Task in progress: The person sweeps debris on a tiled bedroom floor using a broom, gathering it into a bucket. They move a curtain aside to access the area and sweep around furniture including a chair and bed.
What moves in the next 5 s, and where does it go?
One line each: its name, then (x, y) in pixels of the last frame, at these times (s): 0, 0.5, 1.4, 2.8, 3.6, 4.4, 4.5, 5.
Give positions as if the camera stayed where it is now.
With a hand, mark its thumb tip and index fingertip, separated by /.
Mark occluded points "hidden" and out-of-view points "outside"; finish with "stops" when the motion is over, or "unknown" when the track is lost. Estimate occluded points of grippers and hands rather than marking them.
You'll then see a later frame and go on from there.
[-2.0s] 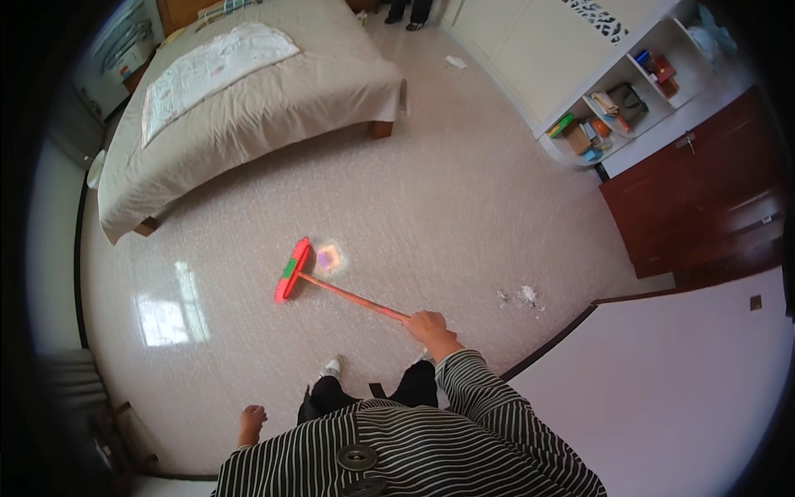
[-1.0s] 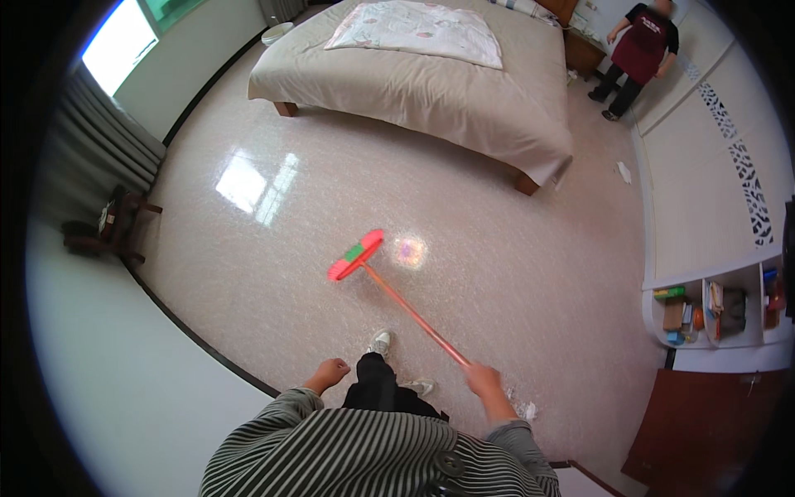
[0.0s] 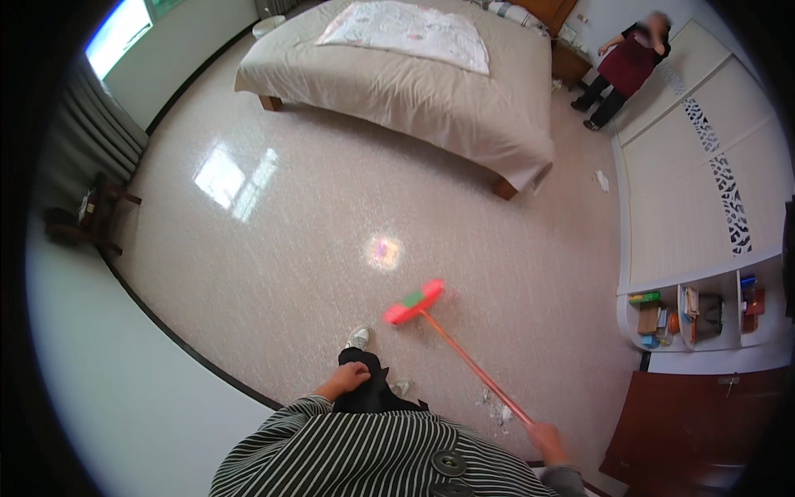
red broom with green stripe: (447, 337) (349, 227) (483, 216) (584, 179) (581, 112) (596, 109) (590, 116) (582, 132)
left hand: (367, 376)/(365, 373) (350, 365)/(347, 358) (423, 315)/(419, 316) (563, 165)/(557, 164) (554, 105)/(550, 107) (567, 67)/(564, 65) (569, 68)/(566, 64) (561, 87)/(559, 84)
right hand: (526, 427)/(531, 428) (414, 279)/(418, 284) (527, 294)/(529, 299) (606, 233)/(606, 242) (589, 125)/(590, 126) (605, 121)/(606, 124) (601, 128)/(603, 133) (592, 117)/(593, 120)

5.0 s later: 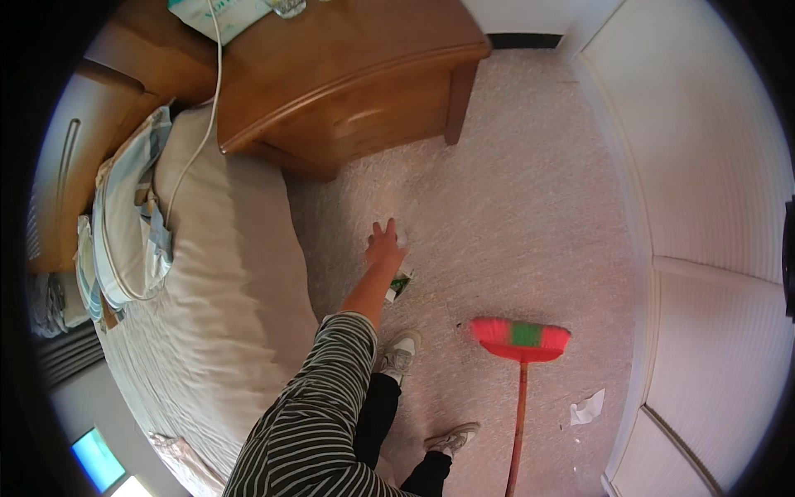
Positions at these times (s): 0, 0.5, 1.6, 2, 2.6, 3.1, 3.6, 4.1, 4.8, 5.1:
red broom with green stripe: (522, 385) (443, 275) (528, 436) (420, 320) (564, 192) (585, 258) (505, 288) (405, 209) (407, 224) (495, 352)
clear plastic bottle with purple cap: (399, 235) (319, 282) (384, 464) (329, 460) (375, 390) (456, 265) (433, 283) (411, 371) (420, 389) (420, 415)
left hand: (403, 248)/(390, 223) (308, 304)/(299, 285) (377, 478)/(367, 466) (326, 474)/(312, 461) (371, 412)/(355, 387) (455, 305)/(431, 272) (432, 316)/(414, 287) (412, 390)/(400, 378) (422, 406)/(411, 398) (427, 430)/(419, 422)
right hand: outside (498, 420)/(506, 421) outside (481, 417)/(486, 417) (604, 339)/(605, 335) (638, 375)/(638, 381) (586, 434)/(594, 436) (453, 333)/(461, 336) (461, 346)/(471, 348) (540, 469)/(548, 471)

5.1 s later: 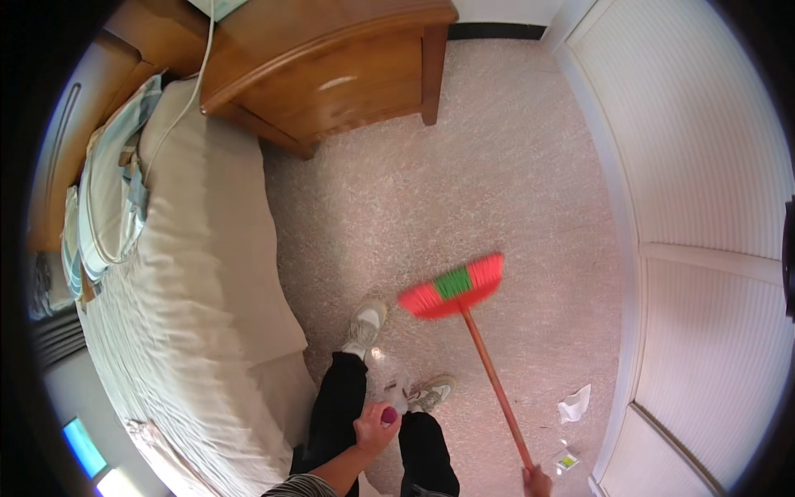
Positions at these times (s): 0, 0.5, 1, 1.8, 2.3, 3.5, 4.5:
red broom with green stripe: (478, 342) (333, 288) (299, 233) (322, 279) (313, 246) (317, 288) (495, 417)
clear plastic bottle with purple cap: (393, 399) (403, 426) (387, 428) (394, 431) (397, 434) hidden (387, 438)
left hand: (399, 416)/(390, 407) (409, 441)/(408, 429) (392, 428)/(387, 420) (392, 438)/(389, 427) (404, 445)/(400, 433) (379, 429)/(375, 412) (387, 457)/(383, 446)
right hand: (525, 469)/(533, 473) (398, 324)/(410, 322) (324, 269)/(337, 270) (277, 265)/(279, 265) (392, 340)/(404, 339) (280, 277)/(281, 275) outside

